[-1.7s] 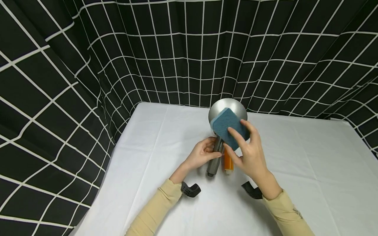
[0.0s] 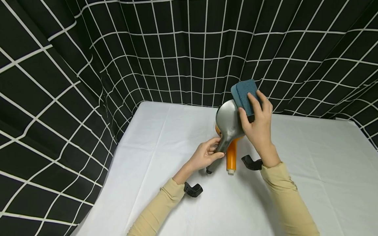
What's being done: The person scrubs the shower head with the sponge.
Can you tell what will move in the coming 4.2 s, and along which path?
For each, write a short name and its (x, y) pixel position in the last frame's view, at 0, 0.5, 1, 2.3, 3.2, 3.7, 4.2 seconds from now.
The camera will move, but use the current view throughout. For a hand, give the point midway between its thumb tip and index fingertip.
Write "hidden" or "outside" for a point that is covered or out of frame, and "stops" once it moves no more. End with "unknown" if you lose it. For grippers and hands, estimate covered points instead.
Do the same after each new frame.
gray shower head: (228, 130) (223, 130) (224, 118) (225, 117) (223, 128) (221, 117) (219, 126)
blue sponge: (246, 98) (231, 113) (218, 129) (215, 127) (235, 100) (220, 130) (227, 124)
left hand: (228, 148) (227, 146) (224, 143) (224, 144) (226, 144) (223, 141) (221, 140)
right hand: (244, 104) (236, 121) (226, 135) (223, 130) (236, 109) (227, 136) (232, 132)

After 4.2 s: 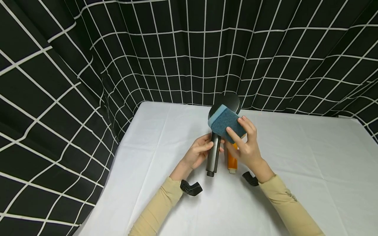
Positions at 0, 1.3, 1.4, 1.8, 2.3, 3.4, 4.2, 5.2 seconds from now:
gray shower head: (220, 126) (217, 123) (216, 123) (225, 124) (223, 123) (224, 128) (221, 128) (219, 118)
blue sponge: (227, 124) (239, 113) (237, 118) (253, 102) (253, 106) (249, 107) (241, 108) (220, 127)
left hand: (222, 139) (220, 141) (220, 141) (222, 140) (216, 136) (214, 136) stops
right hand: (233, 132) (245, 119) (244, 122) (262, 105) (260, 107) (255, 109) (240, 116) (223, 134)

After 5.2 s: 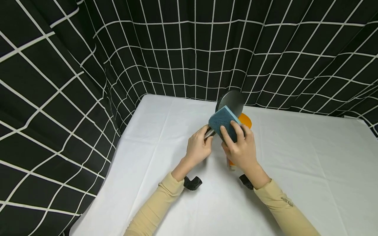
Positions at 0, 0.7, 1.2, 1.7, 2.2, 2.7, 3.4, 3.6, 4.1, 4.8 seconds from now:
gray shower head: (224, 114) (224, 125) (229, 124) (225, 125) (225, 126) (227, 125) (226, 123) (230, 125) (222, 114) (217, 111)
blue sponge: (226, 124) (245, 112) (258, 100) (238, 108) (236, 114) (243, 116) (241, 116) (252, 103) (219, 128) (217, 130)
left hand: (217, 131) (225, 133) (228, 136) (227, 138) (227, 139) (226, 139) (226, 138) (227, 139) (217, 135) (214, 132)
right hand: (228, 131) (247, 121) (253, 108) (240, 113) (241, 117) (245, 120) (244, 119) (249, 110) (221, 135) (218, 138)

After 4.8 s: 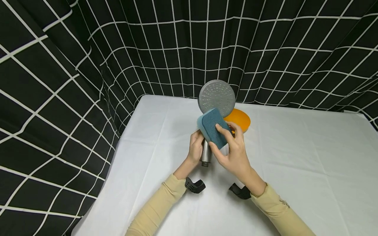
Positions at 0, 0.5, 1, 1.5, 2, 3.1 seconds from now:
blue sponge: (214, 128) (208, 158) (208, 148) (215, 140) (207, 164) (211, 143)
right hand: (216, 137) (214, 164) (213, 158) (219, 152) (213, 171) (215, 154)

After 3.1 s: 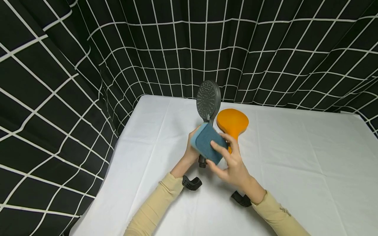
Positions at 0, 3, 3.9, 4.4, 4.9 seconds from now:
blue sponge: (209, 143) (213, 139) (218, 118) (211, 134) (205, 156)
right hand: (213, 153) (218, 149) (219, 132) (217, 144) (213, 164)

